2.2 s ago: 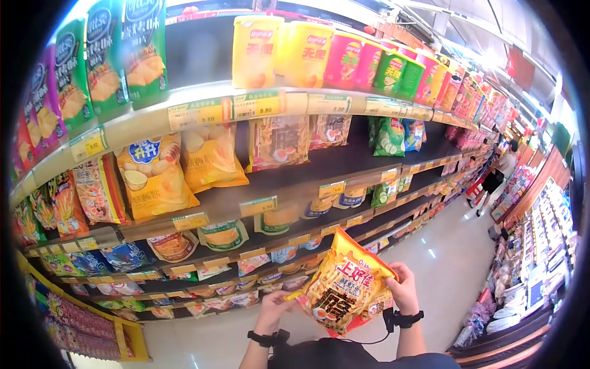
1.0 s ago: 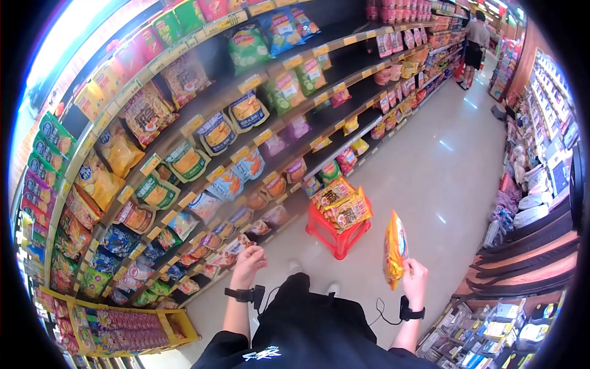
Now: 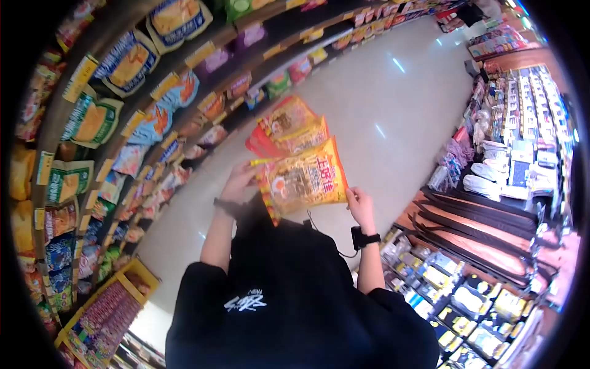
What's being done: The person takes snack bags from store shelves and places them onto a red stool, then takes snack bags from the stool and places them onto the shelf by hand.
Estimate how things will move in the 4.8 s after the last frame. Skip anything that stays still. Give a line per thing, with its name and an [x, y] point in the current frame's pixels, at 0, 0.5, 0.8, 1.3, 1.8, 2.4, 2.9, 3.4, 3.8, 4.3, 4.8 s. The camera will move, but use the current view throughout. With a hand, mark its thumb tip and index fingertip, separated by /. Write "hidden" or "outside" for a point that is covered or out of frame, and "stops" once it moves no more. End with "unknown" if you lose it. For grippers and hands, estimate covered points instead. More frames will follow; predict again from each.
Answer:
yellow Oishi shrimp snack bag: [302, 181] [297, 128] [296, 121] [296, 114] [303, 102] [160, 8] hidden hidden hidden hidden hidden
left hand: [262, 166]/[263, 163] [259, 122]/[262, 121] [263, 119]/[264, 118] [261, 119]/[261, 118] [258, 114]/[257, 112] [143, 122]/[149, 118] [46, 126]/[58, 123] [57, 72]/[53, 84] [66, 69]/[60, 73] [51, 70]/[50, 79] [135, 117]/[141, 119]
right hand: [349, 190]/[347, 194] [339, 135]/[340, 137] [336, 121]/[336, 123] [337, 115]/[336, 116] [352, 101]/[351, 103] unknown

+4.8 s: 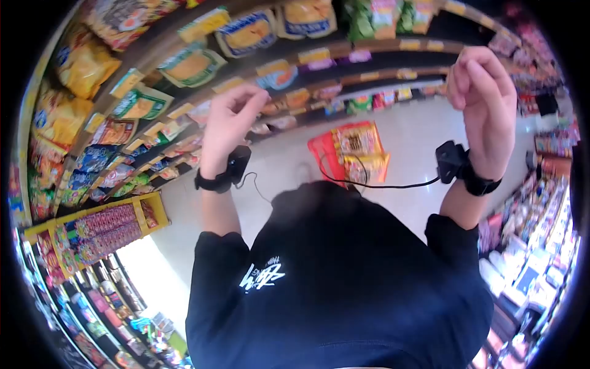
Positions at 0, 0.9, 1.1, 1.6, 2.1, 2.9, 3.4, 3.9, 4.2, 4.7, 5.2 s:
yellow Oishi shrimp snack bag: [365, 169] [365, 169] [366, 168] [364, 168] [367, 168] [387, 187] [386, 157] [315, 125] [286, 119] [303, 152] [329, 251]
left hand: [262, 97]/[265, 100] [345, 150]/[341, 151] [345, 155]/[344, 154] [338, 156]/[340, 157] [344, 167]/[342, 163] [337, 180]/[343, 171] [310, 154]/[311, 142] [256, 170]/[260, 169] [250, 166]/[250, 153] [258, 173]/[260, 166] [250, 265]/[253, 252]
right hand: [474, 68]/[460, 60] [384, 178]/[387, 174] [383, 178]/[383, 174] [383, 176]/[382, 176] [385, 176]/[383, 176] [425, 201]/[426, 198] [445, 165]/[451, 164] [415, 77]/[413, 75] [372, 71]/[374, 68] [412, 147]/[411, 142] [418, 236]/[411, 231]

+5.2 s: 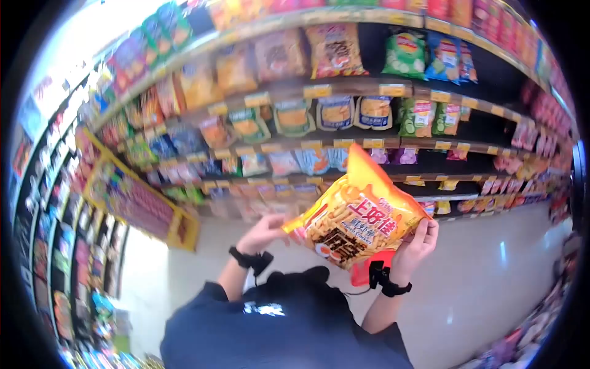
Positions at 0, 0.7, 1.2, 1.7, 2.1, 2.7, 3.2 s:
yellow Oishi shrimp snack bag: [358, 216] [302, 142] [267, 70] [276, 58] stops
left hand: [287, 234]/[295, 226] [270, 184]/[272, 190] [235, 105]/[235, 110] [256, 88]/[248, 92] [254, 88]/[251, 88] [271, 68]/[270, 71] [336, 76]/[332, 69]
right hand: [425, 221]/[420, 220] [349, 110]/[350, 111] [307, 39]/[309, 38] [304, 24]/[305, 20] [301, 21]/[304, 20] [339, 35]/[347, 34] [345, 60]/[361, 55]

